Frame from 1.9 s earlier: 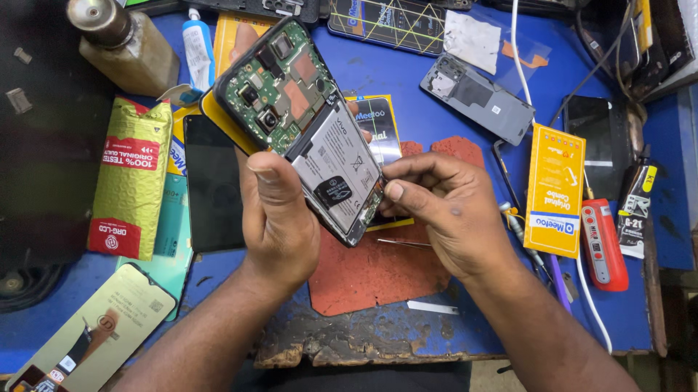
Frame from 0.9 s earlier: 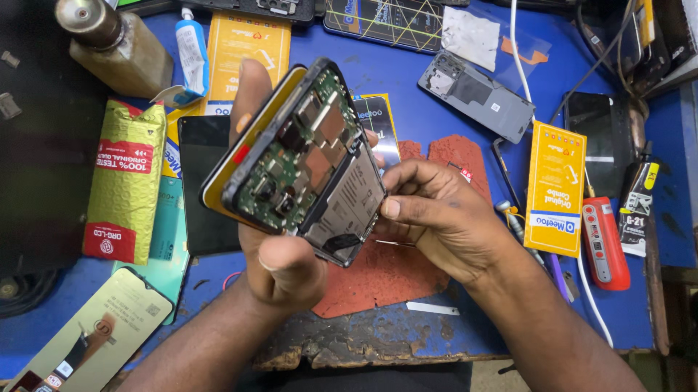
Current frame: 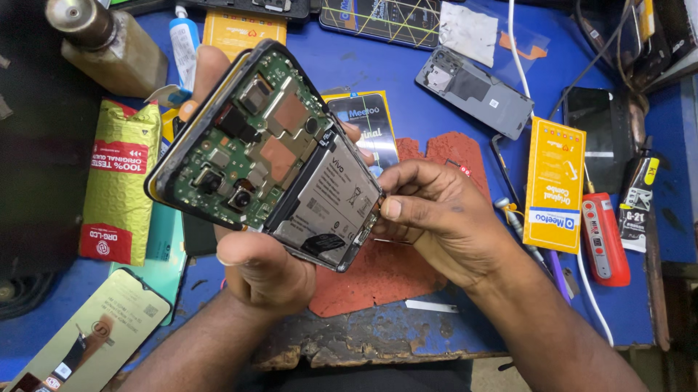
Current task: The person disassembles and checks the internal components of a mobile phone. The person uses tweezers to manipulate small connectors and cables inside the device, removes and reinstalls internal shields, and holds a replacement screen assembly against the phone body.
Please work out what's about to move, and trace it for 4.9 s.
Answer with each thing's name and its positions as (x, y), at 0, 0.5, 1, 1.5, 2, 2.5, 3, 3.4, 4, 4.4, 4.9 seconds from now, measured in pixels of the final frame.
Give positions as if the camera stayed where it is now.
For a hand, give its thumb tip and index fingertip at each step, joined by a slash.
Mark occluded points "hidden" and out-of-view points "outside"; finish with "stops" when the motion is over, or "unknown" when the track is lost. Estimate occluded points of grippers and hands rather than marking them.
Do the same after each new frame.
opened smartphone: (278, 163) (281, 162) (284, 171) (274, 172) (283, 180) (284, 194) (259, 151) (284, 148) (305, 158) (291, 136) (293, 138)
left hand: (233, 263)/(303, 122) (241, 259)/(305, 121) (247, 277)/(263, 109) (235, 278)/(251, 104) (253, 287)/(270, 123) (253, 279)/(286, 135) (166, 180)/(263, 102) (192, 112)/(305, 102) (229, 111)/(322, 109) (228, 116)/(314, 111) (255, 118)/(306, 101)
right hand: (392, 205)/(385, 188) (395, 198)/(386, 184) (389, 198)/(380, 184) (393, 198)/(383, 184) (385, 197)/(377, 185) (385, 200)/(377, 190) (394, 199)/(380, 180) (372, 219)/(387, 191) (361, 231)/(374, 214) (316, 278)/(319, 256) (335, 248)/(334, 209)

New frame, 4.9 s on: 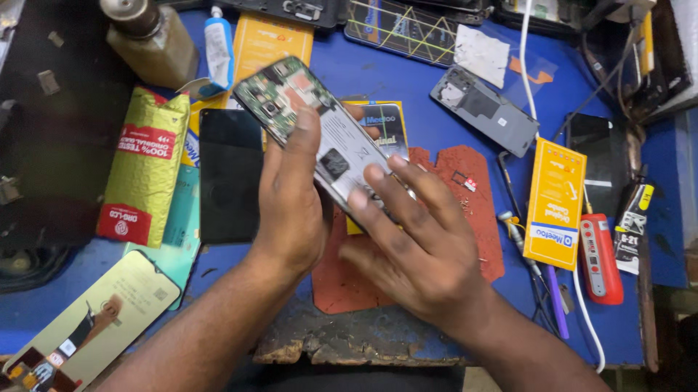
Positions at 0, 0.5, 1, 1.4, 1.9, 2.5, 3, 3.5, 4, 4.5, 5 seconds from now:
opened smartphone: (325, 136) (383, 117) (380, 142) (365, 159) (361, 171) (361, 172) (362, 175) (364, 177) (362, 179) (340, 170) (340, 169)
left hand: (293, 114)/(337, 104) (337, 111)/(331, 71) (353, 127)/(355, 101) (355, 131)/(349, 90) (345, 124)/(353, 90) (346, 126)/(356, 97) (350, 126)/(357, 97) (345, 135)/(352, 73) (338, 125)/(345, 78) (317, 115)/(325, 90) (314, 109)/(326, 85)
right hand: (353, 242)/(359, 202) (432, 170)/(426, 140) (422, 178)/(418, 158) (413, 192)/(411, 164) (411, 199)/(408, 169) (412, 200)/(407, 171) (413, 199)/(406, 174) (406, 198)/(394, 188) (402, 198)/(387, 185) (394, 209)/(372, 187) (395, 207)/(375, 183)

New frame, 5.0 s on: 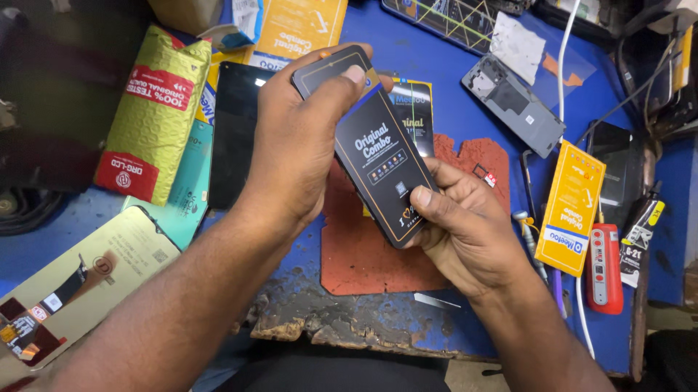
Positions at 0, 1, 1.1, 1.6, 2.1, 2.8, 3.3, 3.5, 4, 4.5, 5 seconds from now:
opened smartphone: (369, 144) (372, 120) (361, 116) (317, 60) (75, 7) (276, 301) (275, 275) (290, 280) (289, 271) (279, 257) (301, 277)
yellow Meetoo card: (570, 208) (570, 208) (570, 208) (570, 208) (570, 208) (570, 208) (612, 169) (671, 166) (628, 178) stops
purple brush: (558, 290) (558, 290) (558, 290) (558, 290) (558, 290) (558, 290) (558, 290) (558, 290) (558, 290) (662, 290) hidden
left hand: (356, 73)/(368, 51) (407, 130)/(397, 72) (392, 122)/(391, 60) (349, 72)/outside outside (302, 321)/(284, 222) (297, 295)/(300, 210) (312, 305)/(313, 219) (309, 290)/(310, 212) (303, 275)/(310, 206) (315, 290)/(327, 217)
right hand: (420, 192)/(399, 165) (399, 196)/(415, 159) (403, 214)/(429, 160) (586, 121)/(579, 115) outside outside (671, 259)/(677, 238) outside (594, 269)/(603, 250) (676, 251)/(696, 230) (593, 194)/(607, 186)

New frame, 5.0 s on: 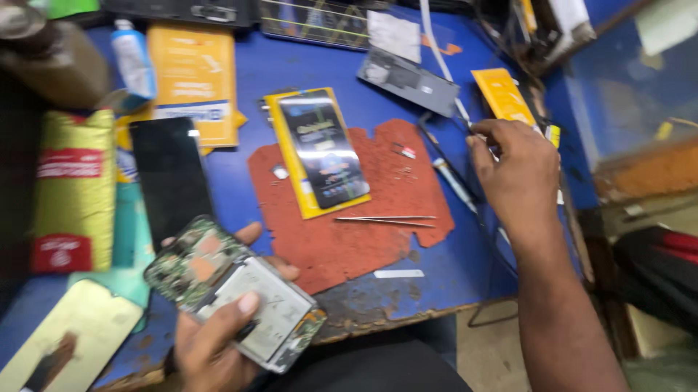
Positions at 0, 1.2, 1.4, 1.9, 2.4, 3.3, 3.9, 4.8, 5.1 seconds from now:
opened smartphone: (234, 294) (229, 307) (226, 310) (237, 346) (224, 359) (210, 364) (187, 372) (226, 270) (237, 266)
printed screen on yellow sleeve: (320, 151) (410, 49) (393, 71) (378, 70) stops
black display panel: (172, 180) (172, 180) (172, 180) (172, 180) (154, 157) (190, 124) stops
small black speaker cover: hidden hidden hidden hidden hidden (140, 235) (150, 254) (293, 317) (294, 312)
left hand: (247, 299)/(248, 232) (234, 312)/(250, 242) (233, 314)/(249, 244) (257, 366)/(273, 282) (243, 379)/(258, 293) (218, 386)/(248, 293) (190, 391)/(224, 294) (238, 267)/(253, 238) (249, 262)/(262, 232)
right hand: (470, 136)/(476, 125) (414, 40)/outside (393, 66)/(393, 24) (242, 130)/(232, 105) (136, 167)/(145, 82) (152, 225)/(141, 209) (189, 264)/(193, 252) (326, 301)/(314, 288) (319, 297)/(314, 273)

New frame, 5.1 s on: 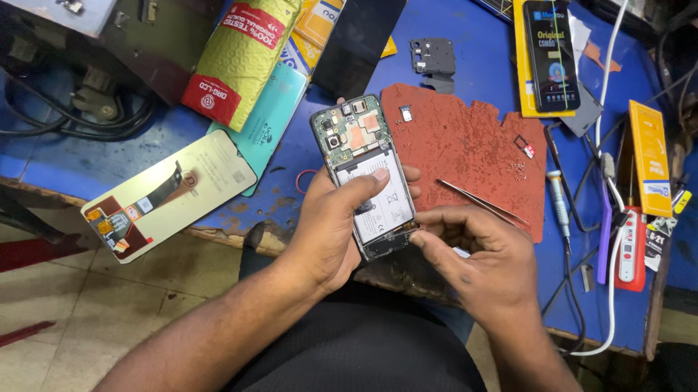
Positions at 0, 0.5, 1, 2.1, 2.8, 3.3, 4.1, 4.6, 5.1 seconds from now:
opened smartphone: (364, 177) (368, 178) (370, 174) (355, 172) (333, 174) (342, 189) (373, 220) (377, 223) (377, 230)
black motherboard shield: (433, 61) (433, 61) (433, 61) (433, 61) (421, 50) (451, 57) (374, 175) (376, 177) (378, 186)
small black speaker cover: (389, 243) (388, 245) (390, 248) (377, 245) (366, 240) (361, 255) (373, 283) (377, 285) (377, 294)
left hand: (381, 177)/(397, 157) (385, 180)/(401, 159) (387, 175)/(411, 162) (384, 194)/(398, 135) (260, 137)/(349, 113) (275, 137)/(368, 131) (383, 196)/(391, 162) (388, 197)/(393, 171) (384, 198)/(394, 173)
right hand: (419, 239)/(422, 215) (409, 243)/(419, 228) (411, 240)/(416, 206) (410, 226)/(396, 223) (404, 62)/(439, 40) (463, 43)/(473, 7) (403, 176)/(408, 143) (404, 180)/(411, 141) (434, 173)/(421, 160)

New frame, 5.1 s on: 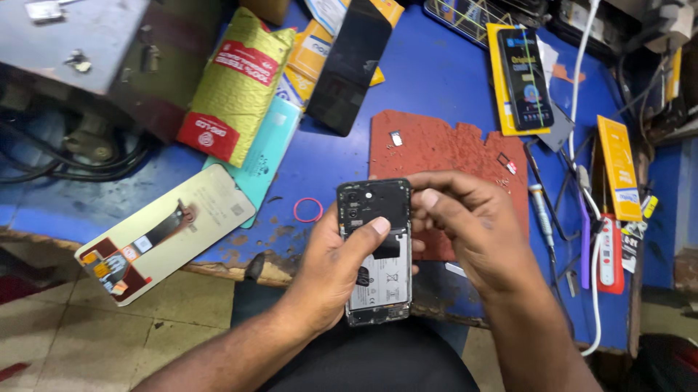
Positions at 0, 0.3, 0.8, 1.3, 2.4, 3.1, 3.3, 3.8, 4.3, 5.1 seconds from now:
opened smartphone: (375, 252) (383, 259) (390, 266) (391, 273) (387, 269) (364, 221) (362, 219) (361, 222) (359, 231) (367, 231)
black motherboard shield: (374, 209) (391, 216) (402, 223) (400, 230) (399, 223) (363, 182) (359, 181) (368, 185) (366, 197) (368, 196)
small black speaker cover: (378, 315) (386, 320) (388, 323) (384, 328) (387, 332) (395, 289) (397, 285) (401, 285) (399, 283) (406, 282)
thin black screwdriver: (534, 167) (534, 167) (534, 167) (534, 167) (534, 167) (534, 167) (534, 167) (534, 167) (534, 167) (583, 182)
left hand: (382, 221)/(389, 196) (393, 228)/(399, 211) (404, 230)/(405, 221) (409, 239)/(404, 239) (402, 229)/(406, 217) (363, 178)/(374, 167) (356, 176)/(368, 164) (354, 186)/(356, 146) (352, 185)/(349, 147) (357, 187)/(349, 140)
right hand: (428, 195)/(414, 182) (416, 204)/(415, 206) (430, 206)/(417, 203) (421, 215)/(414, 212) (423, 211)/(410, 205) (426, 274)/(405, 245) (407, 272)/(392, 255) (404, 271)/(390, 258) (475, 228)/(474, 208) (616, 212)/(611, 218)

